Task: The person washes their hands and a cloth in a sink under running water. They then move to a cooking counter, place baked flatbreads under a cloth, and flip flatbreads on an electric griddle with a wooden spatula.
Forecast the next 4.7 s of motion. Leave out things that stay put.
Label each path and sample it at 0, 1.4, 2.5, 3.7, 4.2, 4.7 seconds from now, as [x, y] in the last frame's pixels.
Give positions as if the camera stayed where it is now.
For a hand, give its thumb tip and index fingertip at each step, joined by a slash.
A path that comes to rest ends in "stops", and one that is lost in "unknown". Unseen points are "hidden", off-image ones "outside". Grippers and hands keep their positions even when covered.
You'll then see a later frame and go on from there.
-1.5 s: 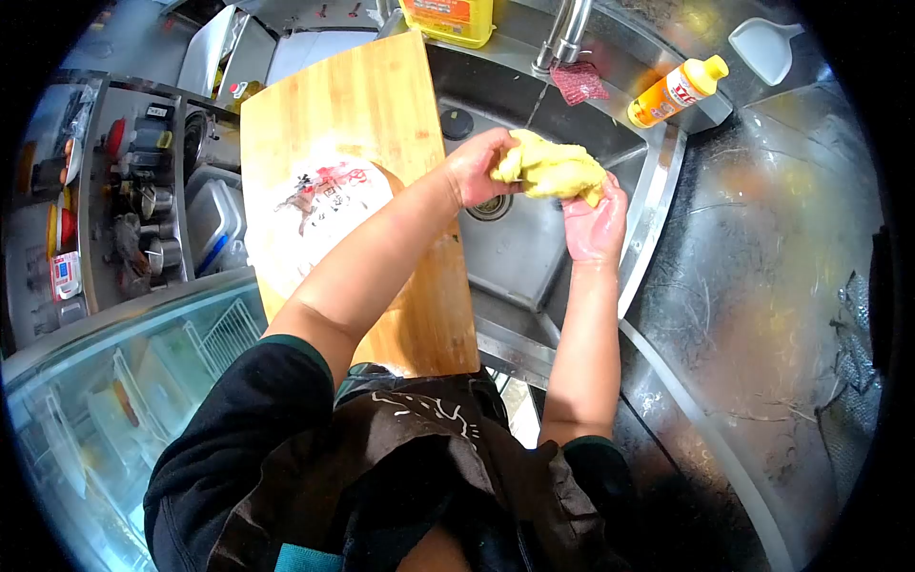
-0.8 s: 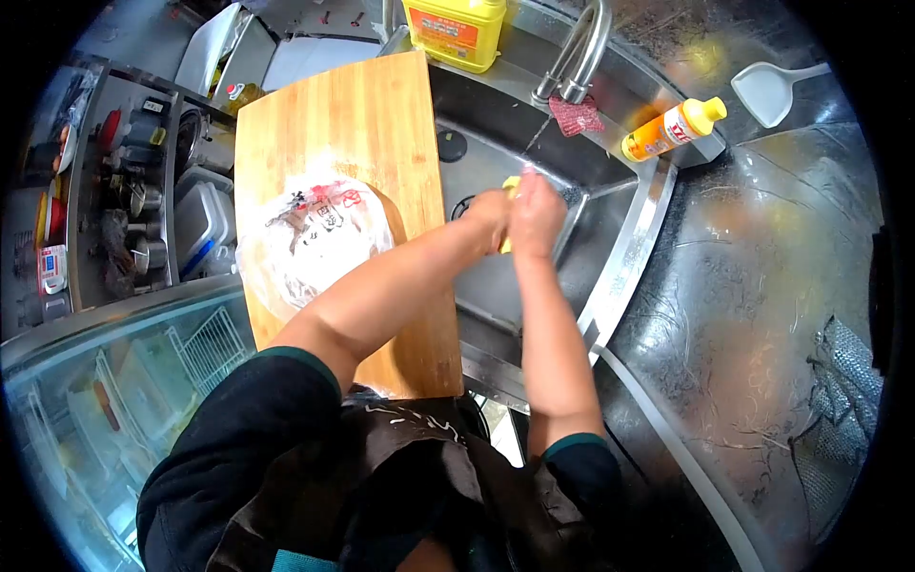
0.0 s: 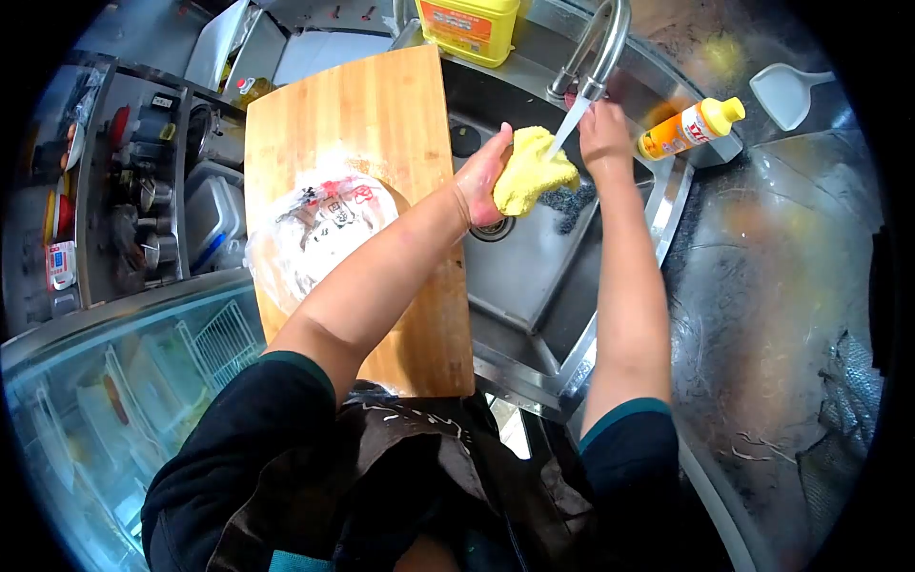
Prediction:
yellow cloth: [530, 169] [535, 227] [529, 201] [515, 238] [535, 182] [531, 185]
left hand: [506, 125]/[549, 143] [551, 188]/[543, 205] [544, 198]/[540, 197] [538, 171]/[548, 188] [541, 115]/[562, 141] [534, 143]/[552, 151]
right hand: [573, 109]/[583, 108] [571, 170]/[569, 183] [529, 190]/[534, 197] [543, 155]/[545, 169] [537, 213]/[533, 200] [552, 213]/[566, 179]

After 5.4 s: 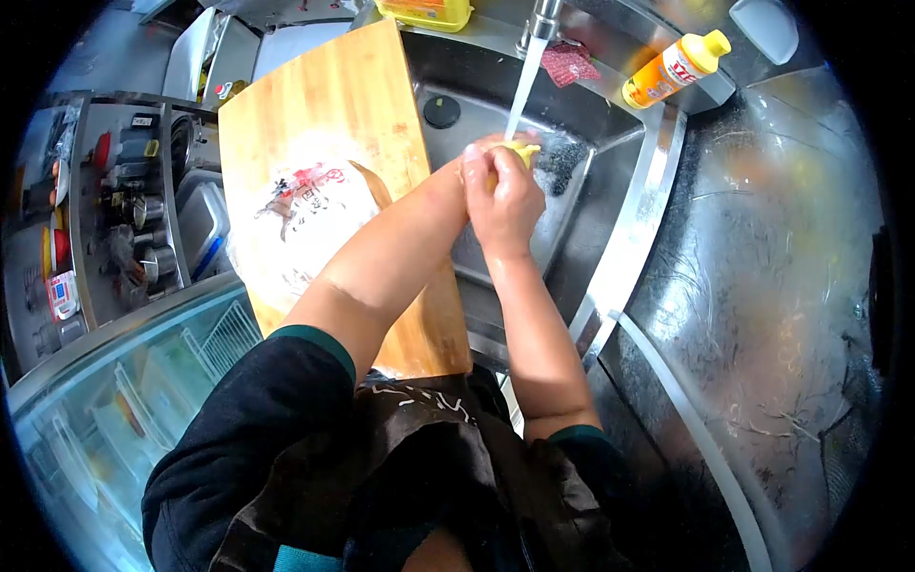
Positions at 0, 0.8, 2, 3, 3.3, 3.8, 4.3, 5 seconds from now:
yellow cloth: [520, 153] [534, 150] [537, 156] [547, 147] [509, 165] [535, 147] [501, 141] [490, 194]
left hand: [532, 164]/[537, 164] [505, 123]/[532, 135] [519, 141]/[529, 124] [504, 113]/[513, 113] [520, 129]/[527, 139] [497, 110]/[524, 134] [486, 101]/[513, 118] [522, 209]/[515, 202]
right hand: [475, 153]/[484, 157] [580, 137]/[575, 128] [554, 150]/[562, 126] [564, 157]/[569, 135] [492, 149]/[505, 155] [550, 112]/[538, 120] [577, 35]/[564, 42] [530, 191]/[511, 153]

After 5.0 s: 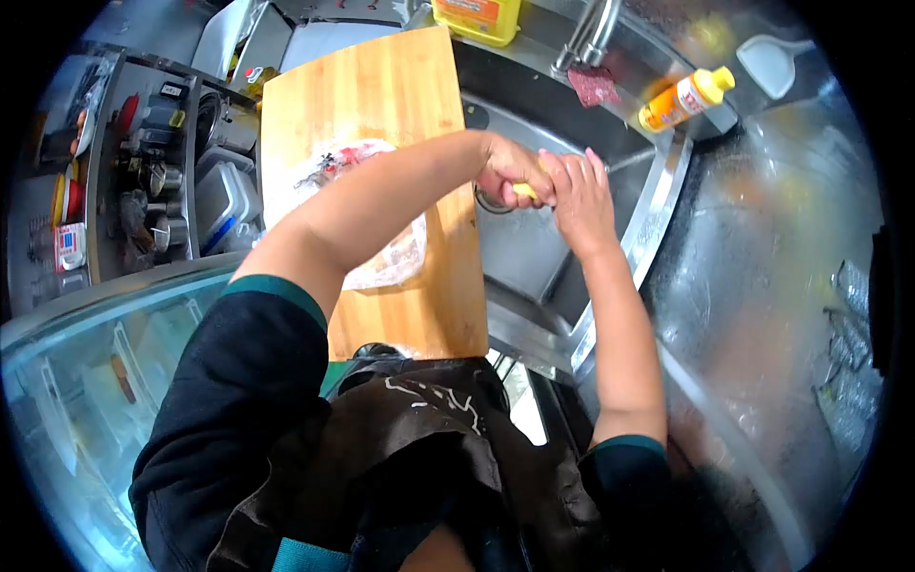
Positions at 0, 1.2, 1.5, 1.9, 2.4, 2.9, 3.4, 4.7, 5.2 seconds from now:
yellow cloth: [525, 190] hidden hidden [613, 205] [610, 220] [552, 203] [264, 132] [514, 283] [402, 348]
left hand: [552, 205]/[546, 199] [559, 204]/[551, 199] [581, 184]/[580, 171] [592, 183]/[617, 165] [583, 156]/[578, 162] [378, 210]/[368, 173] [275, 241]/[260, 215] [473, 247]/[487, 217] [408, 356]/[498, 314]
right hand: [558, 192]/[547, 156] [585, 188]/[589, 172] [590, 197]/[601, 189] [616, 208]/[605, 201] [622, 222]/[630, 216] [562, 183]/[573, 171] [277, 124]/[262, 118] [534, 320]/[561, 324] [546, 455]/[476, 420]

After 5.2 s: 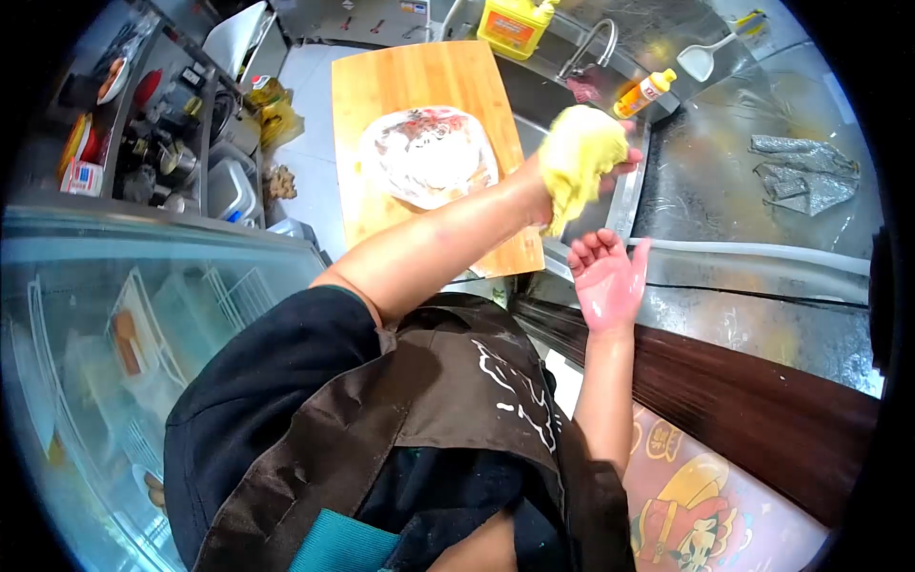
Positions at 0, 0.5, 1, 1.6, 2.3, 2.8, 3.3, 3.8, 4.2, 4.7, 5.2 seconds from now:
yellow cloth: [578, 157] [643, 324] [603, 428] [653, 548] [758, 544] [744, 553] [710, 559] [698, 546] [697, 539] [710, 556] [731, 530]
printed door curtain panel: [693, 508] [693, 508] [693, 508] [706, 536] [755, 498] hidden hidden hidden hidden [701, 526] [701, 526]
left hand: [606, 133]/[625, 129] [593, 246]/[616, 289] [624, 430]/[620, 429] [663, 550]/[658, 551] [769, 528]/[772, 524] [751, 543]/[754, 540] [714, 556]/[711, 557] [700, 545]/[698, 544] [702, 537]/[699, 538] [718, 549]/[713, 555] [738, 526]/[741, 523]
right hand: [649, 246]/[606, 226] [667, 329]/[642, 281] [624, 499]/[618, 488] outside outside outside outside outside outside [704, 565]/[709, 556] [725, 536]/[728, 527]

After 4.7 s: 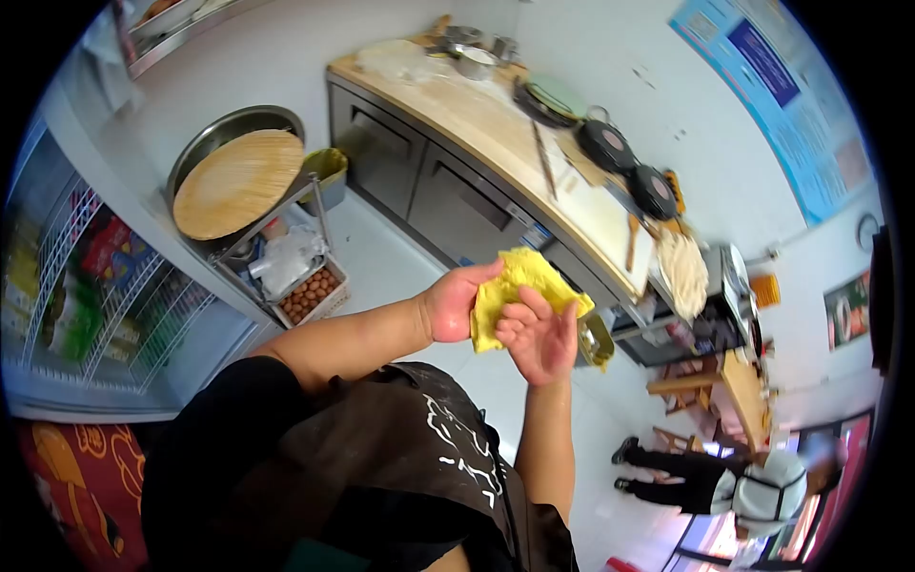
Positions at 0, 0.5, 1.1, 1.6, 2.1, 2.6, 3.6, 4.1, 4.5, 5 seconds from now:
yellow cloth: [522, 290] [484, 184] [418, 118] [340, 97] [280, 88] hidden hidden hidden hidden hidden
wooden spatula: [631, 240] [631, 240] [631, 240] [631, 240] [631, 240] [631, 240] [640, 249] [656, 258] [657, 252] [689, 214]
black electric griddle lid: [653, 190] [653, 190] [653, 190] [653, 190] [653, 190] [653, 190] [652, 186] [648, 190] [670, 175] [675, 177]
left hand: [499, 258]/[533, 273] [465, 159]/[468, 149] [418, 116]/[412, 104] [256, 88]/[255, 79] [356, 91]/[355, 85] [556, 182]/[561, 176] [652, 194]/[659, 190] [659, 197]/[660, 195] [688, 162]/[688, 159] [691, 158]/[690, 157]
right hand: [579, 304]/[524, 291] [527, 199]/[508, 187] [464, 171]/[457, 166] [474, 213]/[473, 216] [517, 241]/[516, 245] [624, 268]/[629, 267] [656, 270]/[653, 273] [667, 281]/[668, 279] [668, 276]/[671, 272] [700, 225]/[700, 220]

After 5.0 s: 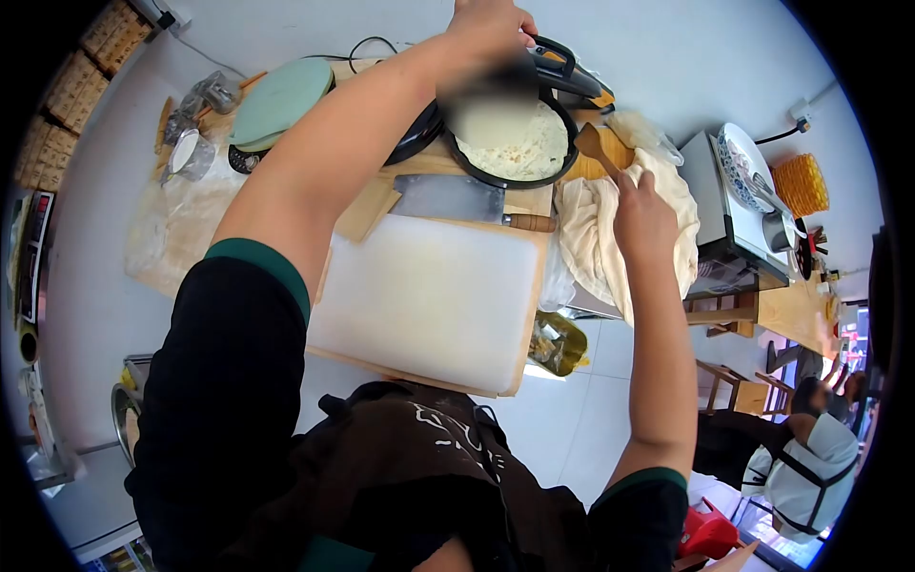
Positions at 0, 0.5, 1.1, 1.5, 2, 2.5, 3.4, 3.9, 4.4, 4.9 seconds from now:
wooden spatula: [603, 159] [593, 171] [593, 172] [599, 160] [599, 153] [526, 187] [531, 187] [502, 180] [562, 128] [530, 173]
black electric griddle lid: [558, 69] [548, 69] [538, 66] [537, 64] [543, 68] [554, 68] [557, 71] [560, 64] stops
round flatbread: [515, 140] [515, 140] [503, 133] [505, 131] [505, 127] [493, 123] [493, 123] [495, 120] [506, 101] [492, 118]
left hand: [528, 39]/[526, 35] [528, 33]/[527, 28] [526, 30]/[525, 25] [531, 24]/[530, 20] [527, 25]/[528, 24] [527, 20]/[530, 19] [528, 27]/[527, 22] [530, 13]/[530, 11] stops
right hand: [631, 199]/[627, 183] [638, 185]/[630, 169] [636, 196]/[627, 179] [653, 168]/[641, 153] [644, 167]/[636, 153] [565, 216]/[568, 203] [564, 214]/[566, 203] [493, 210]/[506, 189] [571, 128]/[570, 131] [521, 186]/[522, 198]

